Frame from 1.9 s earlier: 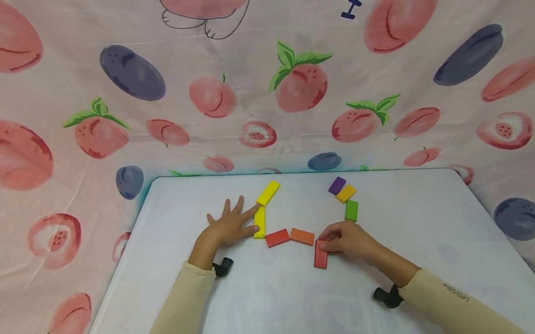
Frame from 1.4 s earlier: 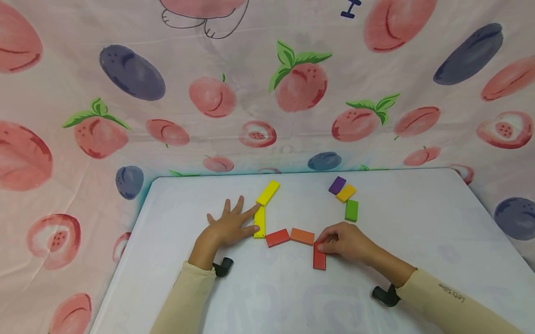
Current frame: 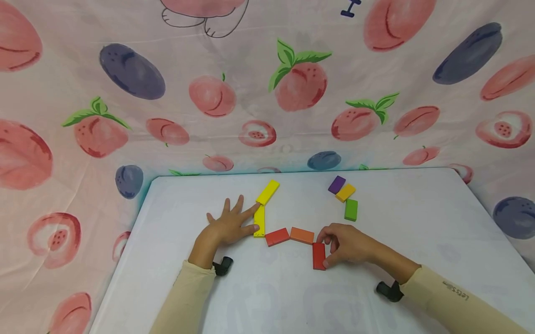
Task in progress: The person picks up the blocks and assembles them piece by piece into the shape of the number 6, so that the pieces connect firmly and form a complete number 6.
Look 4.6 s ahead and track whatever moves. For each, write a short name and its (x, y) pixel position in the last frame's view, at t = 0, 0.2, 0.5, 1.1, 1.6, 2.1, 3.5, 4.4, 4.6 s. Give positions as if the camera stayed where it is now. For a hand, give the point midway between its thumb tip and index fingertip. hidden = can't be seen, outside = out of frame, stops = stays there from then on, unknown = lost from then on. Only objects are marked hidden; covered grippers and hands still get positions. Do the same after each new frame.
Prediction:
right hand: (321, 253) (321, 252) (321, 253) (321, 253) (321, 253) (320, 253) (349, 208) stops

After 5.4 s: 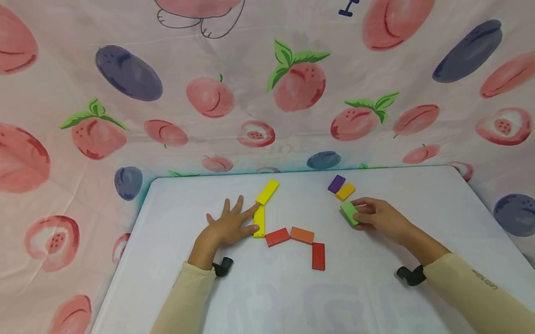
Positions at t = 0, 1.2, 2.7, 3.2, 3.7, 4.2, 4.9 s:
green rectangular block: (350, 213) (326, 241) (296, 268) (299, 274) stops
right hand: (350, 209) (326, 237) (300, 265) (301, 267) (307, 274) stops

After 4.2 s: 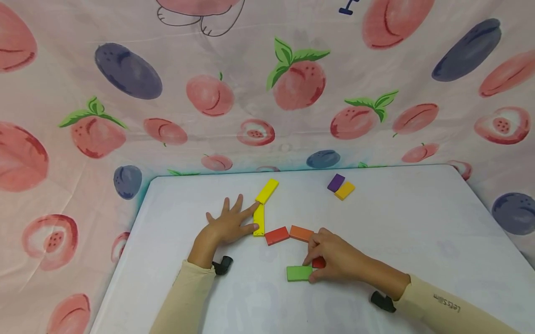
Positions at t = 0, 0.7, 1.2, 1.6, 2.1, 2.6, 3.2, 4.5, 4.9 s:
right hand: (307, 274) (310, 274) (311, 275) (317, 265) (315, 266) (312, 276) (312, 276) (337, 199) (344, 188)

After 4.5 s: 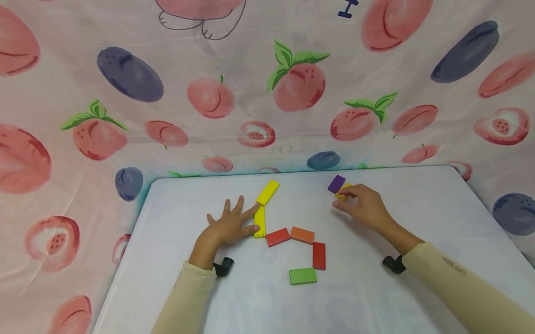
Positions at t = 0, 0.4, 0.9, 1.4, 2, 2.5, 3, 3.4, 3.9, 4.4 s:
amber yellow rectangular block: (344, 192) (345, 191) (345, 191) (344, 192) (334, 201) (323, 207) (313, 214) (303, 223) (291, 233) (281, 247)
right hand: (337, 200) (345, 189) (347, 189) (345, 187) (335, 195) (323, 201) (312, 208) (302, 216) (289, 226) (280, 240)

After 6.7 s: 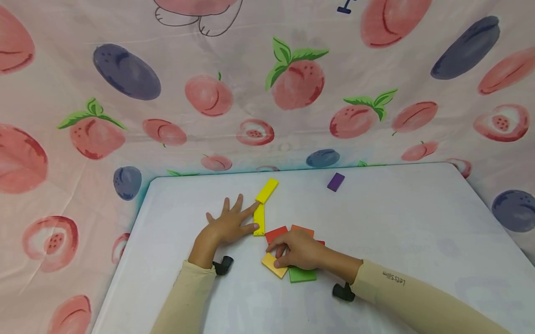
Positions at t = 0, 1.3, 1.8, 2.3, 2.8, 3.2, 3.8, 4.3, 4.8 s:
purple rectangular block: (336, 182) (336, 182) (336, 182) (336, 182) (336, 182) (335, 182) (335, 185) (330, 193) (326, 198)
right hand: (272, 259) (271, 261) (279, 235) (311, 191) (326, 182) (332, 180) (334, 185) (329, 194) (325, 197)

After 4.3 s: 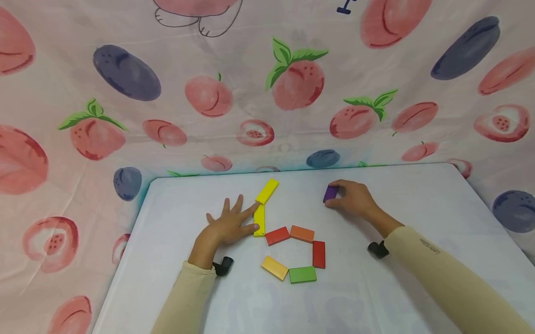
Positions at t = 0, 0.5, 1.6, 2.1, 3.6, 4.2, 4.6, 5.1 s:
purple rectangular block: (330, 194) (326, 198) (296, 220) (283, 227) (259, 244) (257, 247) stops
right hand: (329, 194) (325, 198) (294, 217) (281, 221) (261, 238) (260, 242) stops

